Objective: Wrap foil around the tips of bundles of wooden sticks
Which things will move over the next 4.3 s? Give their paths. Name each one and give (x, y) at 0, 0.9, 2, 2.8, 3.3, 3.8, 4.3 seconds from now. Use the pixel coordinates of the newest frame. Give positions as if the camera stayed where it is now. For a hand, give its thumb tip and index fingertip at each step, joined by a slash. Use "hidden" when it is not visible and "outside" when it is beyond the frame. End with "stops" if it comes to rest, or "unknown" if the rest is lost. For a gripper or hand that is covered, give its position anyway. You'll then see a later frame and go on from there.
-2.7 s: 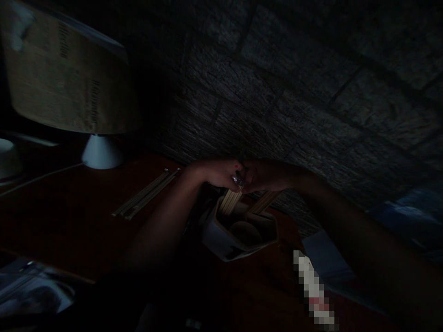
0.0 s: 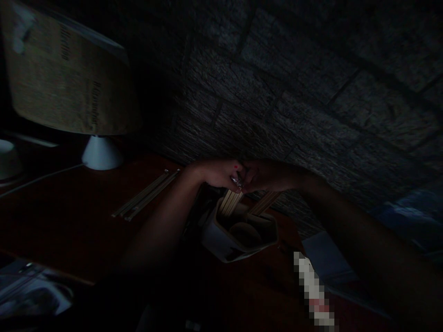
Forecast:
right hand: (240, 193)/(234, 179) (244, 193)/(234, 179) (237, 192)/(232, 178) (238, 193)/(233, 179) (239, 194)/(236, 179) (248, 198)/(238, 182) (246, 195)/(240, 182)

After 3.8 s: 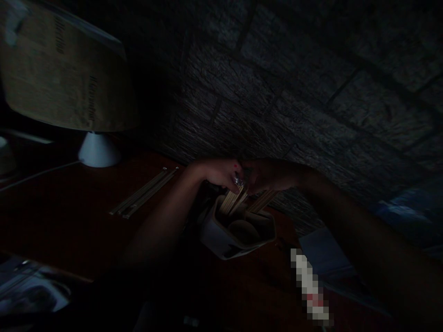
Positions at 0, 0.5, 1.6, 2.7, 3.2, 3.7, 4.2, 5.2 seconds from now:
left hand: (238, 194)/(241, 190) (238, 194)/(241, 189) (238, 193)/(240, 190) (239, 194)/(240, 189) (238, 193)/(242, 190) (240, 194)/(244, 190) (251, 178)/(249, 165) (252, 188)/(258, 179)
right hand: (247, 196)/(237, 180) (245, 193)/(239, 180) (244, 192)/(238, 182) (244, 193)/(239, 182) (243, 193)/(238, 183) (246, 193)/(238, 180) (309, 192)/(317, 169) (273, 209)/(267, 170)

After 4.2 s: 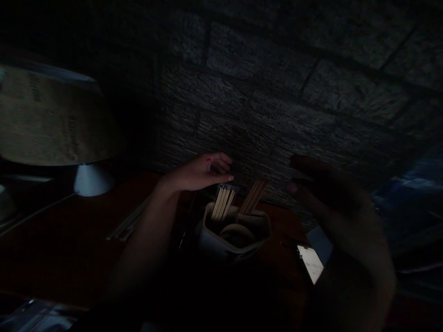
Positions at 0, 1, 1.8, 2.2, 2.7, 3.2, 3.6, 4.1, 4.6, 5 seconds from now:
left hand: (233, 181)/(232, 168) (238, 190)/(244, 180) (234, 194)/(236, 185) (234, 194)/(236, 185) (237, 186)/(238, 188) (235, 186)/(235, 189) (238, 190)/(239, 181) (227, 195)/(229, 183) (227, 199)/(225, 197) (228, 198)/(220, 200)
right hand: (282, 186)/(289, 162) (260, 208)/(252, 170) (243, 208)/(240, 172) (243, 205)/(241, 172) (256, 196)/(256, 162) (263, 192)/(264, 163) (274, 190)/(275, 168) (253, 176)/(248, 168) (239, 192)/(241, 189) (240, 192)/(242, 192)

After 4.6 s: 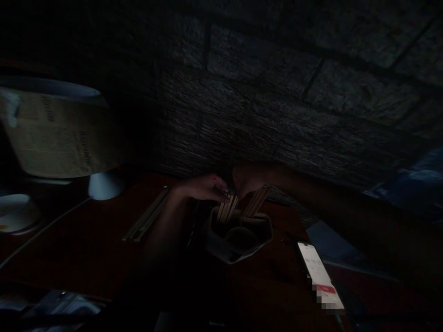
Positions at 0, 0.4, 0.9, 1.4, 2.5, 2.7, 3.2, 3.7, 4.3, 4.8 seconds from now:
left hand: (230, 204)/(228, 201) (231, 203)/(223, 205) (232, 203)/(225, 205) (233, 203)/(226, 205) (226, 202)/(218, 203) (227, 203)/(218, 204) (229, 203)/(218, 204) (229, 202)/(221, 205) (230, 202)/(228, 205) (231, 201)/(228, 203)
right hand: (241, 198)/(243, 194) (242, 198)/(244, 197) (244, 193)/(243, 195) (242, 197)/(243, 195) (239, 196)/(240, 192) (237, 195)/(240, 191) (236, 198)/(238, 192) (234, 199)/(231, 195) (233, 199)/(229, 191) (237, 196)/(232, 189)

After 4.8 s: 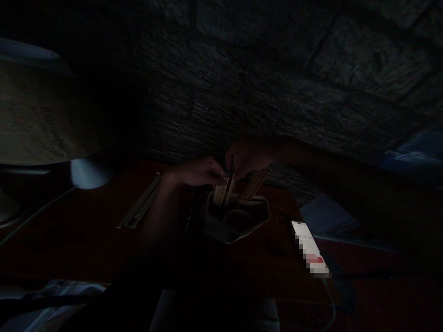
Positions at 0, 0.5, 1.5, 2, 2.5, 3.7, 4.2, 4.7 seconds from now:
right hand: (234, 179)/(229, 172) (234, 184)/(231, 181) (233, 184)/(232, 183) (231, 186)/(231, 184) (234, 185)/(231, 183) (236, 186)/(233, 179) (236, 182)/(228, 175) (236, 184)/(230, 181)

